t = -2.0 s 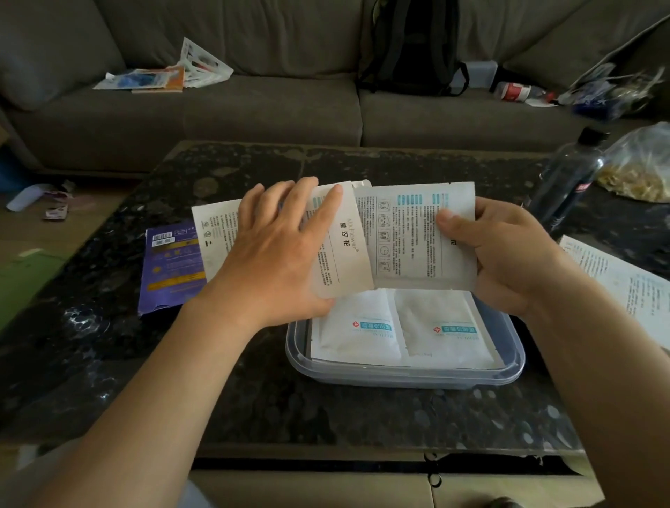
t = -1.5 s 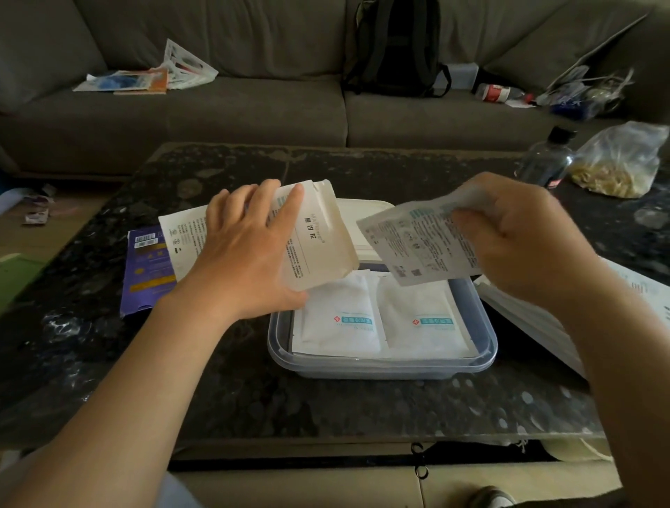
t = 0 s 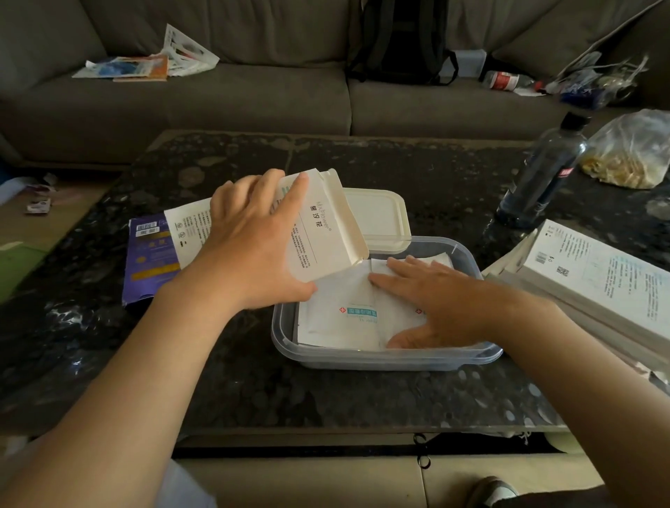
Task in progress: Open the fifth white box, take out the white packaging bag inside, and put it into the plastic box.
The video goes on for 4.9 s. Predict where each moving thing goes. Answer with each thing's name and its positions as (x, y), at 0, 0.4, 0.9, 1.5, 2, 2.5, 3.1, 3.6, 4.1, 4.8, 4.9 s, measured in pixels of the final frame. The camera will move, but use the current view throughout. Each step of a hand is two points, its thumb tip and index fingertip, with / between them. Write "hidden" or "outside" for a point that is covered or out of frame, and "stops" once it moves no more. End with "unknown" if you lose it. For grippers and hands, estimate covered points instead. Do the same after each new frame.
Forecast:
white cardboard box: (266, 234) (265, 232) (259, 219) (263, 222) (268, 228) (268, 235) (280, 237) (301, 244) (381, 203) (613, 239) (609, 246)
left hand: (317, 285)/(303, 172) (317, 285)/(303, 172) (314, 276)/(289, 163) (315, 276)/(290, 166) (321, 283)/(300, 172) (320, 288)/(303, 176) (328, 293)/(319, 176) (339, 304)/(350, 188) (387, 270)/(399, 189) (611, 262)/(621, 223) (607, 269)/(614, 234)
right hand: (383, 340)/(367, 269) (379, 345)/(370, 262) (348, 343)/(340, 263) (340, 345)/(325, 259) (370, 342)/(362, 257) (370, 342)/(362, 261) (391, 243)/(389, 215) (351, 239)/(332, 224) (446, 200)/(445, 191) outside outside

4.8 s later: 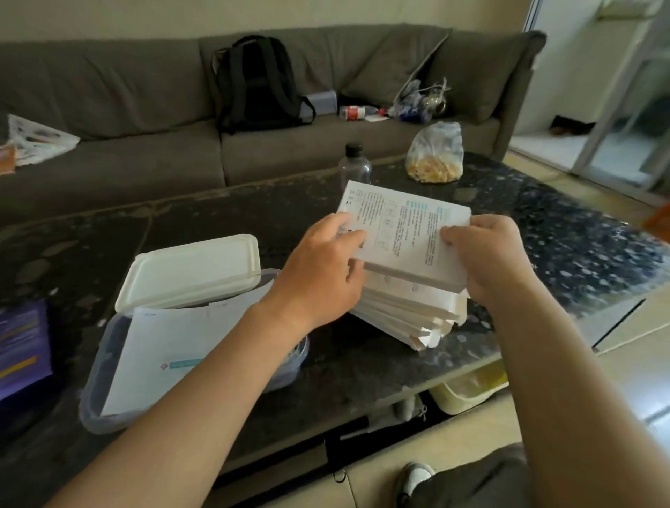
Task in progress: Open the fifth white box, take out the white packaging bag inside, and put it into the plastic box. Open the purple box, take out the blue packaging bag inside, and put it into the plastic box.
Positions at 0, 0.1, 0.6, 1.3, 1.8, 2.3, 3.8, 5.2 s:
white cardboard box: (403, 233) (408, 238) (404, 258) (399, 260) (385, 252) stops
purple cardboard box: (21, 348) (21, 348) (21, 348) (21, 348) (21, 348) (21, 348) (142, 253) (187, 290)
left hand: (360, 259)/(364, 227) (364, 264)/(368, 235) (370, 279)/(366, 252) (363, 279)/(361, 253) (311, 273)/(314, 235) (86, 313)/(81, 281) (82, 314)/(54, 259) (72, 318)/(73, 293)
right hand: (443, 229)/(441, 224) (441, 235)/(447, 228) (435, 251)/(449, 245) (427, 256)/(448, 247) (356, 218)/(366, 209) (123, 289)/(134, 270) (57, 270)/(57, 263) (181, 274)/(200, 237)

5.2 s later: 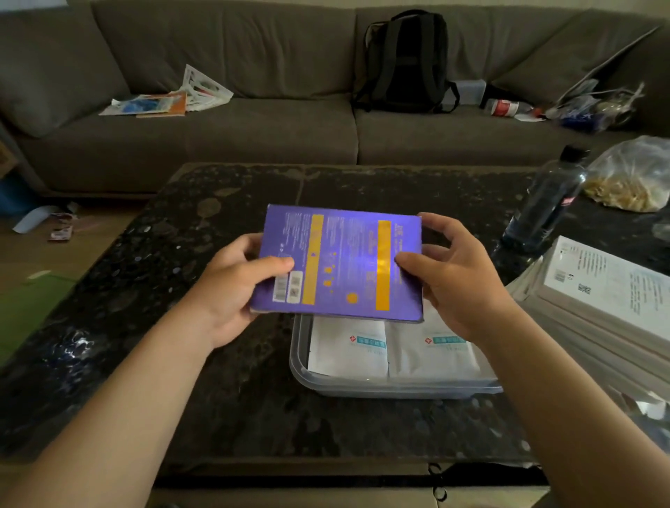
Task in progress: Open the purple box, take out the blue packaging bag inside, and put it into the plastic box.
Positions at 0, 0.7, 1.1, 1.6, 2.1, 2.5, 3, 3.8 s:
purple cardboard box: (340, 262) (330, 270) (330, 268) (331, 269) (332, 266) (332, 269) (328, 266) (325, 269)
left hand: (300, 270)/(290, 245) (306, 252)/(285, 239) (306, 250)/(285, 237) (308, 250)/(288, 238) (299, 249)/(287, 242) (300, 251)/(288, 244) (294, 248)/(285, 244) (291, 251)/(284, 244)
right hand: (397, 254)/(412, 219) (408, 256)/(412, 259) (402, 251)/(409, 259) (413, 247)/(415, 259) (429, 237)/(419, 253) (429, 238)/(429, 242) (399, 265)/(400, 251) (418, 265)/(407, 266)

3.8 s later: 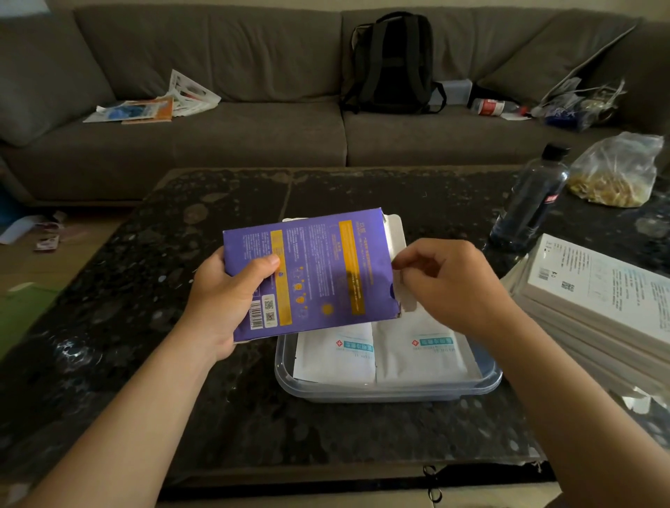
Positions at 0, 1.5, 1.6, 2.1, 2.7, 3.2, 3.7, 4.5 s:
purple cardboard box: (312, 273) (292, 279) (294, 279) (292, 277) (251, 267) (235, 249) (253, 246) (291, 256)
blue packaging bag: hidden (391, 270) (393, 271) (401, 266) (417, 254) (432, 289) (378, 327) (374, 327)
left hand: (275, 256)/(268, 250) (251, 237)/(259, 254) (252, 236)/(260, 252) (249, 236)/(257, 253) (206, 231)/(216, 252) (180, 223)/(195, 254) (196, 219)/(210, 247) (239, 227)/(249, 253)
right hand: (403, 267)/(392, 269) (391, 255)/(383, 251) (388, 259)/(382, 251) (397, 236)/(391, 230) (458, 221)/(452, 223) (462, 282)/(470, 284) (440, 334)/(386, 318) (346, 350)/(329, 304)

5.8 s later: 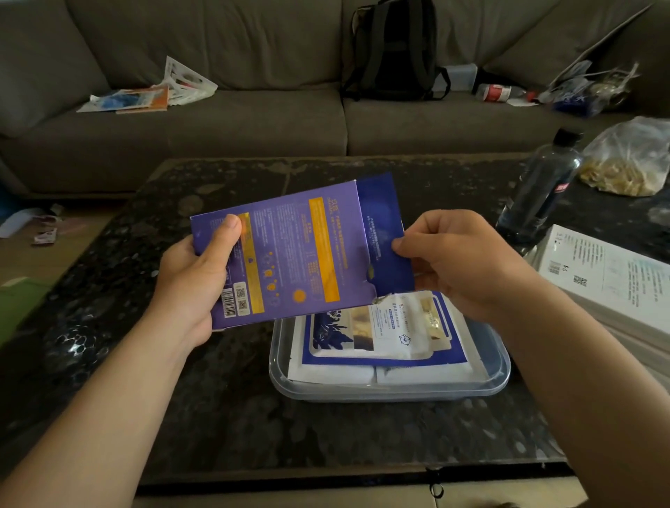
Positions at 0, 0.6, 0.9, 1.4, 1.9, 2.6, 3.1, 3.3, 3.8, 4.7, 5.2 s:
purple cardboard box: (285, 257) (272, 262) (244, 251) (225, 245) (231, 243) (271, 253) (278, 261) (277, 264) (289, 270) (281, 267) (262, 252)
blue packaging bag: (385, 236) (393, 247) (418, 222) (399, 274) (388, 319) (375, 323) (375, 328) stops
left hand: (237, 217)/(243, 231) (226, 221)/(233, 236) (192, 216)/(201, 237) (172, 217)/(179, 244) (177, 218)/(187, 252) (216, 222)/(231, 253) (225, 227)/(238, 254) (222, 226)/(234, 252) (238, 232)/(248, 251) (226, 229)/(235, 243) (200, 221)/(219, 239)
right hand: (390, 233)/(397, 245) (414, 227)/(411, 220) (469, 226)/(469, 200) (445, 277)/(456, 272) (439, 317)/(438, 318) (359, 340)/(349, 287) (355, 346)/(342, 293) (379, 303)/(368, 281) (374, 278)/(374, 277) (361, 278)/(354, 290) (396, 215)/(408, 215)

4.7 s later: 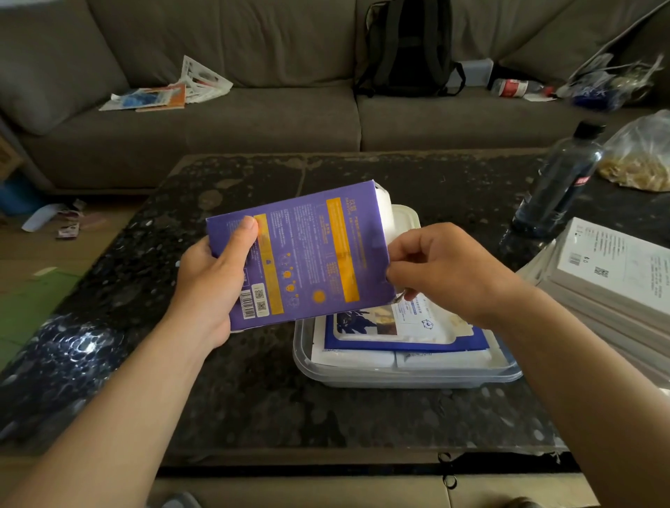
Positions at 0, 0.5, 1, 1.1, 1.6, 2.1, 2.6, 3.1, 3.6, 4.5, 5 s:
purple cardboard box: (304, 256) (285, 241) (280, 251) (280, 253) (261, 241) (236, 223) (258, 225) (277, 234) (284, 237) (294, 249) (299, 253)
blue packaging bag: hidden (399, 199) (397, 213) (393, 218) (462, 145) (429, 244) (406, 313) (399, 311) (399, 311) (406, 313) (406, 313)
left hand: (253, 218)/(259, 232) (228, 210)/(244, 229) (234, 216)/(253, 238) (236, 218)/(255, 242) (209, 210)/(233, 237) (176, 204)/(197, 232) (197, 203)/(211, 227) (217, 209)/(231, 231) (226, 210)/(237, 231) (239, 216)/(253, 231) (246, 215)/(255, 229)
right hand: (383, 266)/(376, 277) (420, 203)/(431, 203) (420, 236)/(386, 176) (414, 248)/(381, 214) (518, 120)/(509, 112) (470, 202)/(462, 212) (444, 294)/(460, 272) (357, 314)/(358, 274) (360, 313)/(357, 272) (428, 217)/(417, 210) (382, 259)/(382, 261)

